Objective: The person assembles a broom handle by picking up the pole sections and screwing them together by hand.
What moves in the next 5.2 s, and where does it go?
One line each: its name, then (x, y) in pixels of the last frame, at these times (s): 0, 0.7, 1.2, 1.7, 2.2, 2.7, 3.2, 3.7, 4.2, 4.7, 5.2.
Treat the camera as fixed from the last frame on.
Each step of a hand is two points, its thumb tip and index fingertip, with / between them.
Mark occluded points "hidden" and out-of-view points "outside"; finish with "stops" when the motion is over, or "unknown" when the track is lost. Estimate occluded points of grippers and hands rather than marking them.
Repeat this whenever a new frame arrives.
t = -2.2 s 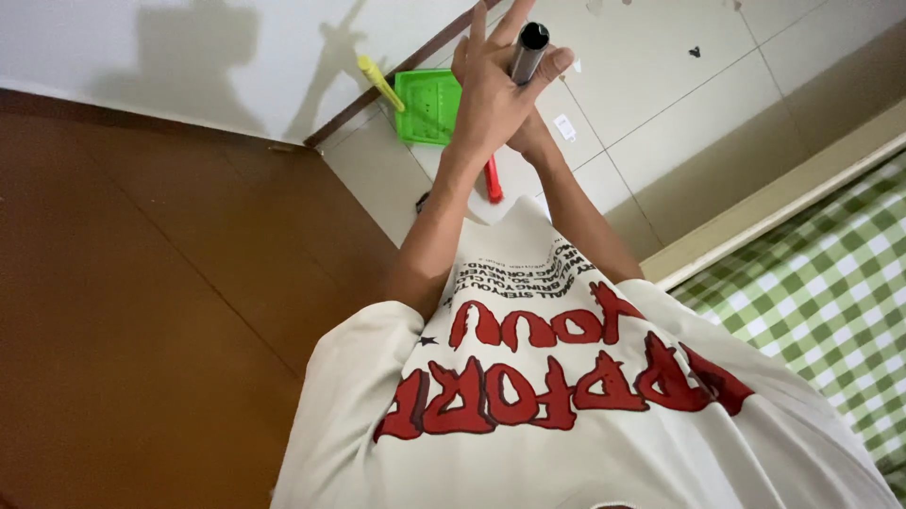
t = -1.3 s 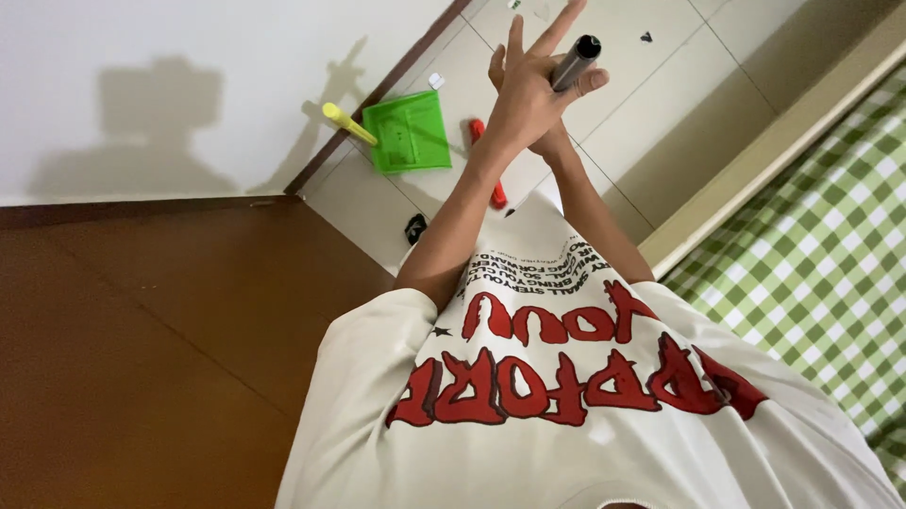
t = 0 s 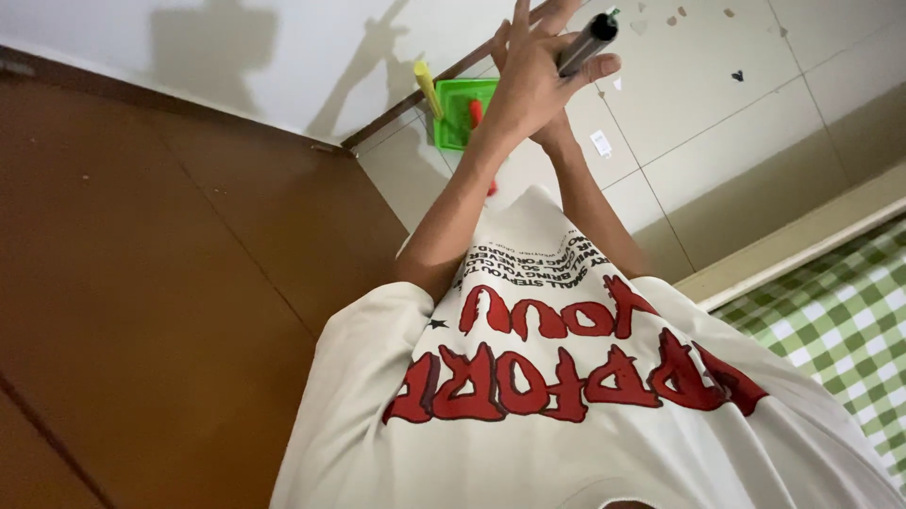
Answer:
red broom with grey handle: (572, 61) (631, 70) (523, 68) (556, 60) (607, 75) (589, 69) (465, 90) (423, 105) (422, 105) (445, 112) (522, 89)
green dustpan with yellow handle: (456, 113) (456, 113) (456, 113) (456, 113) (456, 113) (456, 113) (466, 86) (470, 92) (474, 97) (497, 96) (567, 99)
left hand: (618, 69)/(580, 72) (712, 66)/(687, 52) (571, 51)/(555, 47) (606, 50)/(590, 38) (668, 72)/(649, 56) (645, 64)/(623, 58) (489, 71)/(470, 50) (455, 83)/(448, 76) (451, 86)/(448, 78) (477, 91)/(478, 85) (559, 86)/(560, 79)
right hand: (501, 102)/(513, 67) (579, 106)/(586, 83) (510, 126)/(517, 118) (510, 108)/(519, 78) (548, 119)/(556, 90) (543, 107)/(553, 82) (472, 89)/(472, 82) (439, 103)/(439, 86) (439, 106)/(440, 96) (466, 120)/(471, 110) (534, 101)/(542, 94)

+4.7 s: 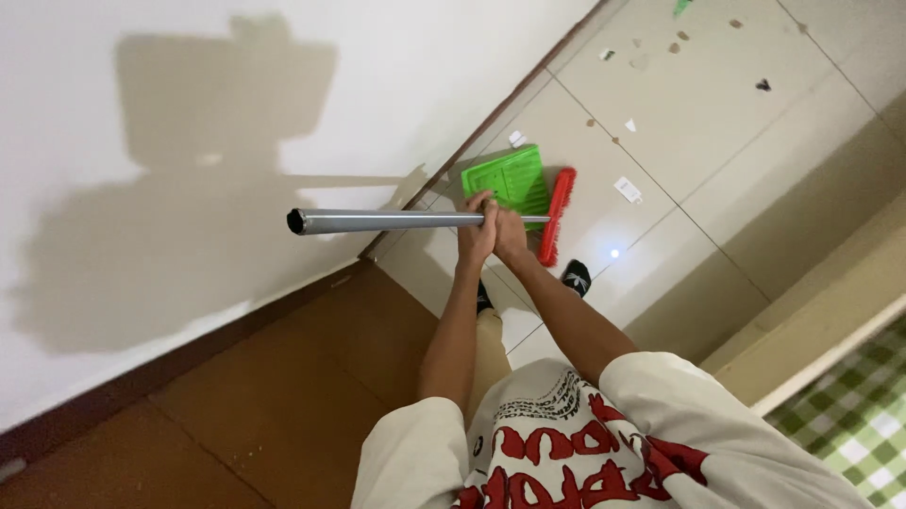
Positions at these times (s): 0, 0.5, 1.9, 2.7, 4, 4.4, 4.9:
red broom with grey handle: (460, 219) (540, 188) outside outside outside outside outside
green dustpan with yellow handle: (508, 182) (585, 175) (901, 77) outside outside outside outside
left hand: (492, 203)/(490, 193) (585, 185)/(583, 174) outside outside outside outside outside
right hand: (484, 223)/(487, 210) (557, 198)/(563, 187) outside outside outside outside outside

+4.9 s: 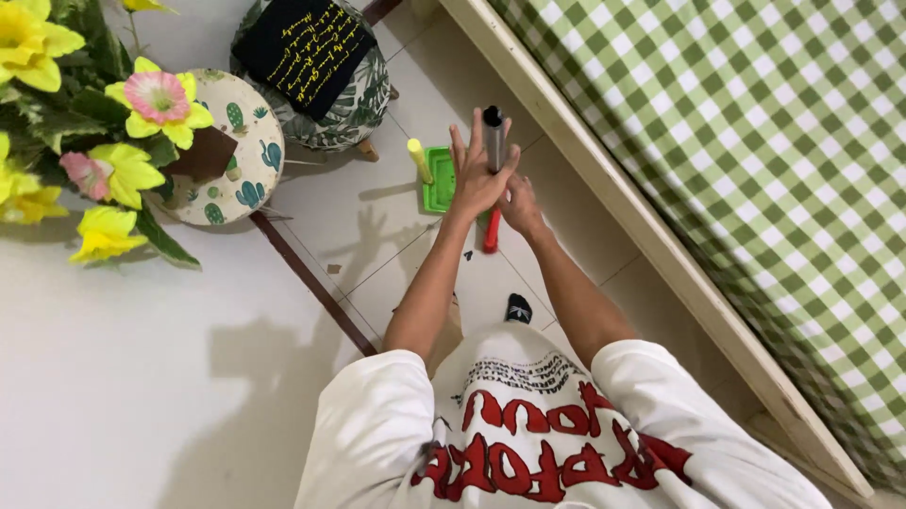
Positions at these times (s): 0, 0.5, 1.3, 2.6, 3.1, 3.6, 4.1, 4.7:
red broom with grey handle: (495, 158) (551, 163) (453, 194) (433, 79) (456, 59) (428, 55) (414, 63) (436, 111)
left hand: (519, 154)/(508, 123) (596, 170)/(588, 152) (454, 146)/(438, 127) (450, 60)/(421, 51) (470, 29)/(447, 9) (446, 25)/(427, 8) (434, 23)/(422, 36) (458, 74)/(392, 93)
right hand: (495, 192)/(494, 172) (520, 193)/(521, 182) (454, 212)/(455, 197) (433, 169)/(410, 141) (416, 124)/(398, 87) (413, 117)/(403, 87) (434, 133)/(422, 116) (454, 173)/(433, 162)

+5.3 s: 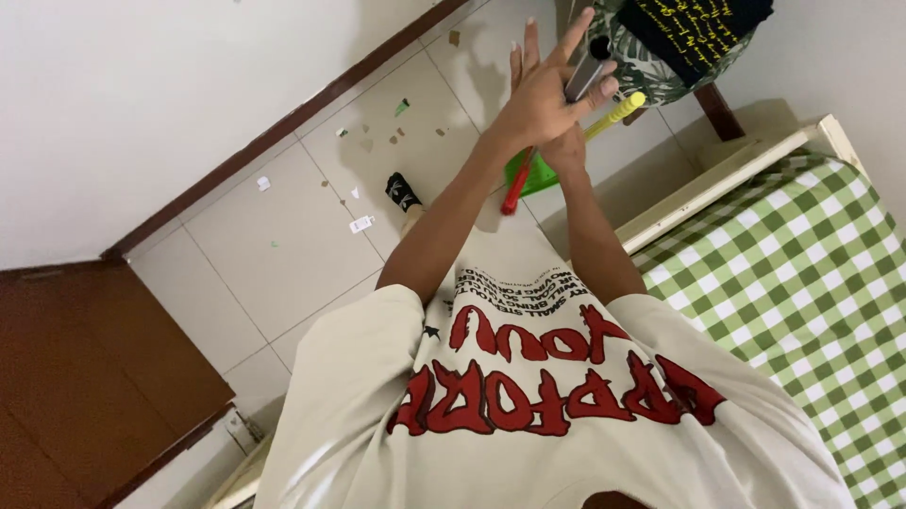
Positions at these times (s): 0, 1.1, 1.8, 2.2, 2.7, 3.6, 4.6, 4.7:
red broom with grey handle: (576, 88) (378, 172) (408, 185) (432, 169) (371, 185) (496, 143) (401, 157) (412, 158)
left hand: (613, 95)/(608, 75) (385, 188)/(371, 155) (426, 199)/(409, 171) (445, 166)/(439, 150) (394, 192)/(392, 187) (508, 147)/(499, 123) (414, 166)/(406, 145) (420, 166)/(418, 143)
right hand: (537, 128)/(543, 114) (368, 192)/(372, 154) (379, 154)/(400, 106) (397, 155)/(405, 106) (313, 198)/(311, 142) (483, 111)/(521, 60) (353, 157)/(367, 96) (374, 149)/(396, 88)

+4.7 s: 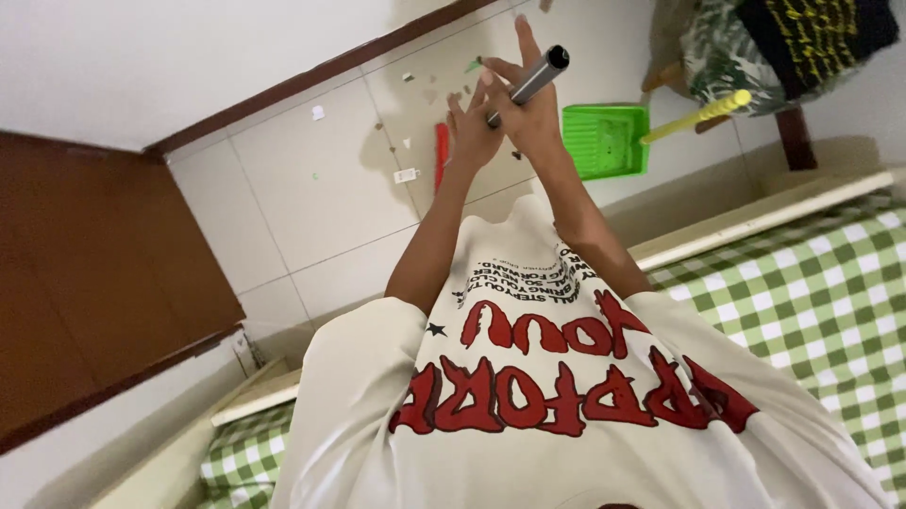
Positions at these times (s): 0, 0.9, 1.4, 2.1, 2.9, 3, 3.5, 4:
red broom with grey handle: (507, 106) (622, 98) (577, 99) (641, 95) (604, 92) (597, 92) (627, 100) (693, 87)
left hand: (503, 120)/(507, 95) (607, 108)/(617, 70) (561, 111)/(574, 76) (615, 115)/(619, 83) (619, 105)/(603, 57) (611, 112)/(599, 62) (608, 118)/(612, 92) (677, 102)/(687, 68)
right hand: (487, 80)/(526, 21) (632, 61)/outside (577, 64)/(617, 6) (651, 68)/(676, 18) (591, 62)/(605, 29) (587, 62)/(593, 32) (636, 71)/(634, 51) (719, 44)/(717, 30)

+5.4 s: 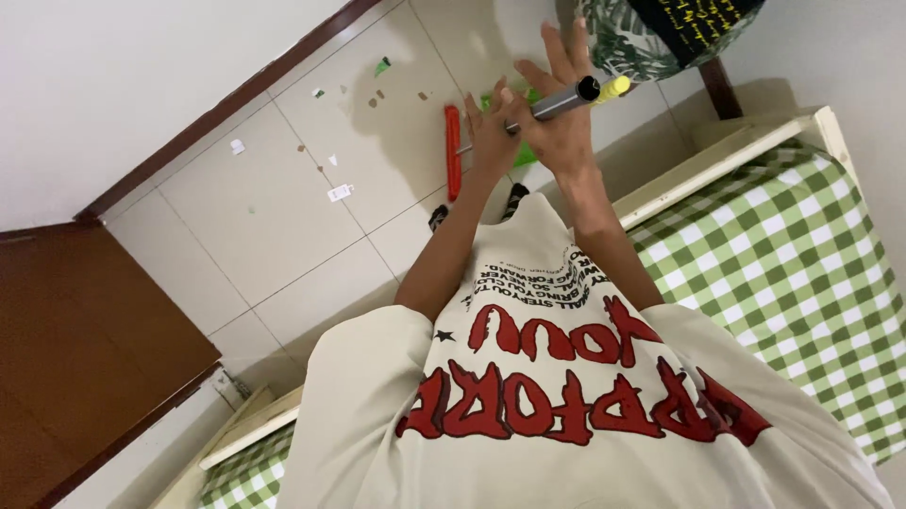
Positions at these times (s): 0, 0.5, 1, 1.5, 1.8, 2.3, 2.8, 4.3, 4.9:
red broom with grey handle: (518, 122) (560, 105) (490, 114) (486, 118) (519, 105) (557, 75) (544, 63) (397, 9) outside
left hand: (521, 125)/(526, 94) (562, 113)/(550, 82) (519, 117)/(493, 102) (492, 117)/(490, 89) (523, 108)/(524, 76) (553, 105)/(551, 81) (539, 92)/(527, 46) (427, 43)/(425, 22) outside
right hand: (513, 98)/(521, 69) (544, 89)/(543, 62) (462, 114)/(458, 64) (470, 101)/(467, 72) (511, 72)/(552, 15) (524, 49)/outside (509, 40)/outside outside outside

